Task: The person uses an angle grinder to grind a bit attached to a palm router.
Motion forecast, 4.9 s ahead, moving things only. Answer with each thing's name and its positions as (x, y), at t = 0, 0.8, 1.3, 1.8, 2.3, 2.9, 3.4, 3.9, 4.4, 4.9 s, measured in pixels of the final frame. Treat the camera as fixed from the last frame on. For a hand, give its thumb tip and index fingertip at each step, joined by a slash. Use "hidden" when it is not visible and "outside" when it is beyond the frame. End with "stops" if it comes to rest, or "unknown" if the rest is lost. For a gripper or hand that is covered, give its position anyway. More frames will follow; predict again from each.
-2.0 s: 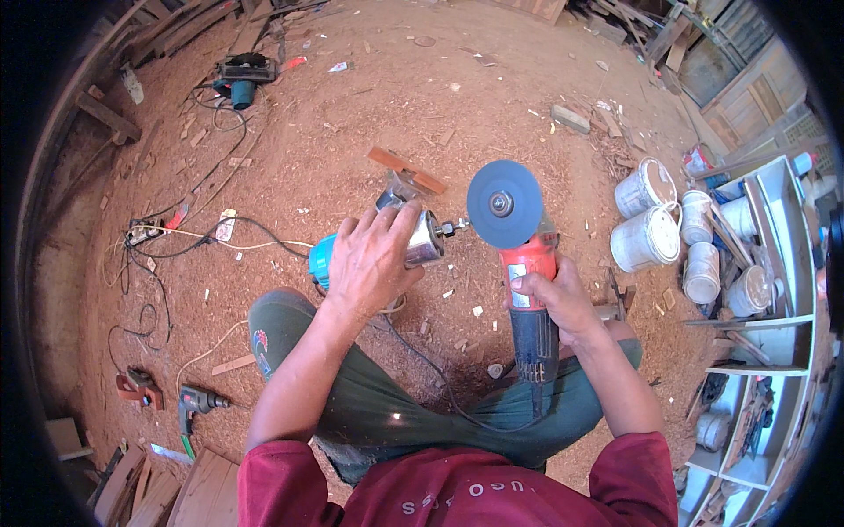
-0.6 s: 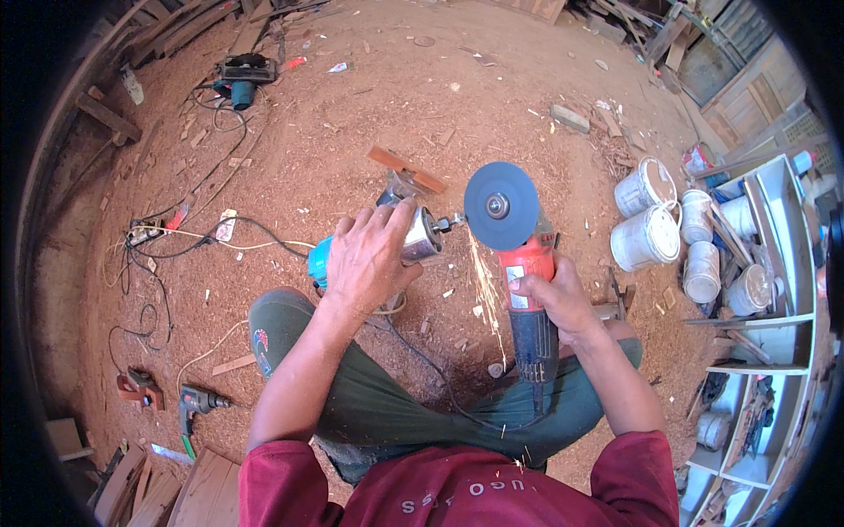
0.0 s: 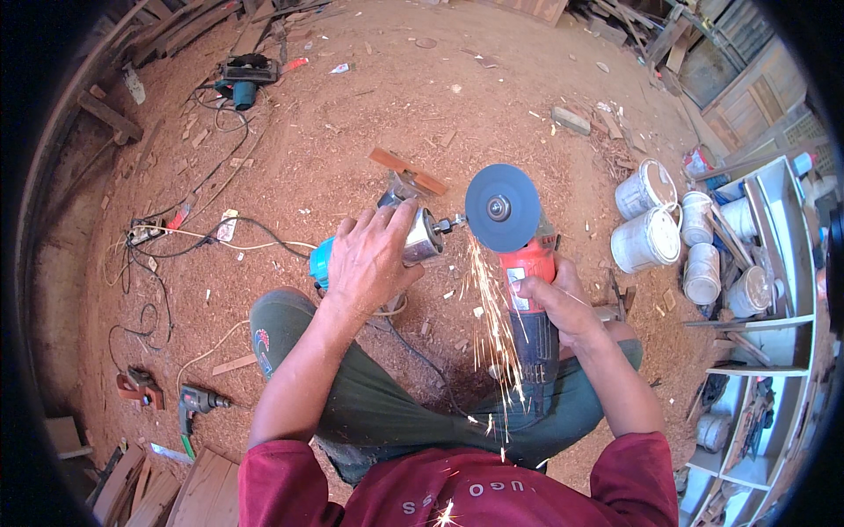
red and black angle grinder: (529, 283) (529, 284) (530, 284) (529, 284) (530, 284) (529, 285) (530, 284) (535, 278) (580, 252) (576, 253)
left hand: (409, 265)/(410, 204) (408, 267)/(412, 205) (411, 267)/(411, 207) (414, 274)/(412, 210) (413, 275)/(412, 210) (415, 275)/(411, 216) (415, 277)/(414, 212) (416, 273)/(409, 210) (393, 256)/(395, 206) (387, 233)/(379, 192)
right hand: (512, 287)/(511, 265) (513, 285)/(512, 264) (513, 286)/(513, 263) (512, 287)/(512, 264) (512, 286)/(513, 261) (512, 287)/(512, 264) (512, 286)/(513, 263) (523, 278)/(520, 260) (585, 235)/(563, 227) (581, 234)/(560, 225)

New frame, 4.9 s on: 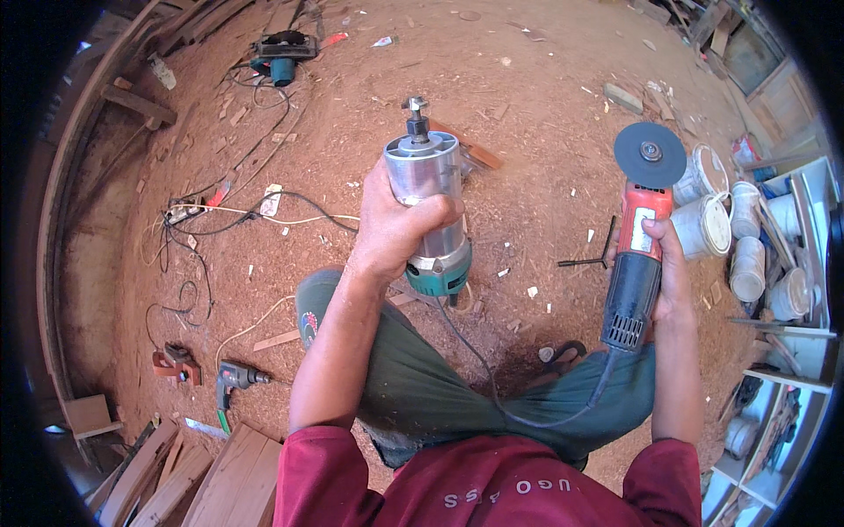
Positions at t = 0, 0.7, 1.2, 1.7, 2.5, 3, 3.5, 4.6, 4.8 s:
red and black angle grinder: (641, 237) (639, 236) (634, 243) (605, 267) (596, 270) stops
silver and teal palm router: (431, 211) (434, 204) (449, 213) (457, 236) stops
left hand: (452, 207)/(441, 163) (465, 212)/(446, 162) (474, 226)/(458, 164) (479, 257)/(472, 186) (479, 262)/(476, 195) stops
right hand: (648, 218)/(624, 207) (645, 217)/(623, 213) (637, 228)/(621, 224) (594, 264)/(593, 236) (579, 274)/(582, 242) stops

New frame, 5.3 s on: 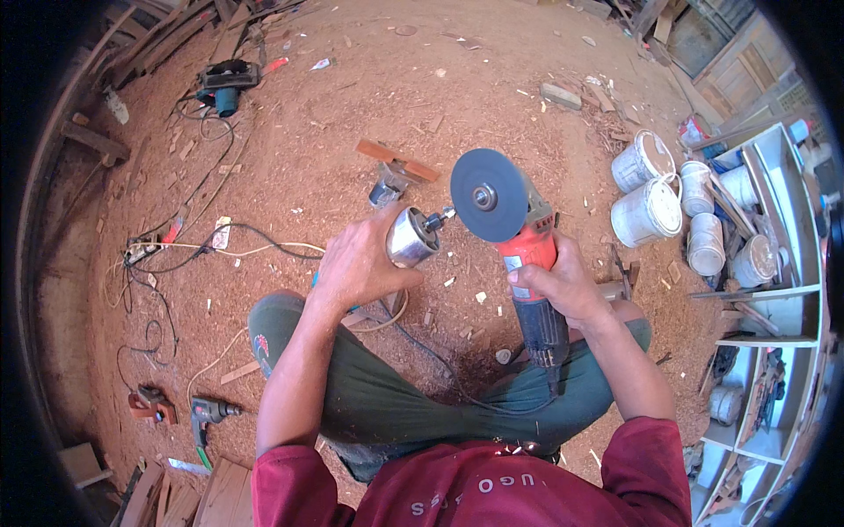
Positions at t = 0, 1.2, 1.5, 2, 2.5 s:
red and black angle grinder: (530, 270) (588, 261) (596, 268) (573, 272) (551, 256)
silver and teal palm router: (384, 252) (431, 257) (431, 255) (456, 218) (468, 203)
left hand: (410, 275)/(402, 209) (453, 259)/(441, 231) (452, 259)/(436, 231) (481, 232)/(480, 202) (475, 221)/(486, 185)
right hand: (511, 275)/(514, 244) (589, 249)/(587, 248) (594, 258)/(597, 256) (578, 265)/(565, 266) (548, 251)/(548, 250)

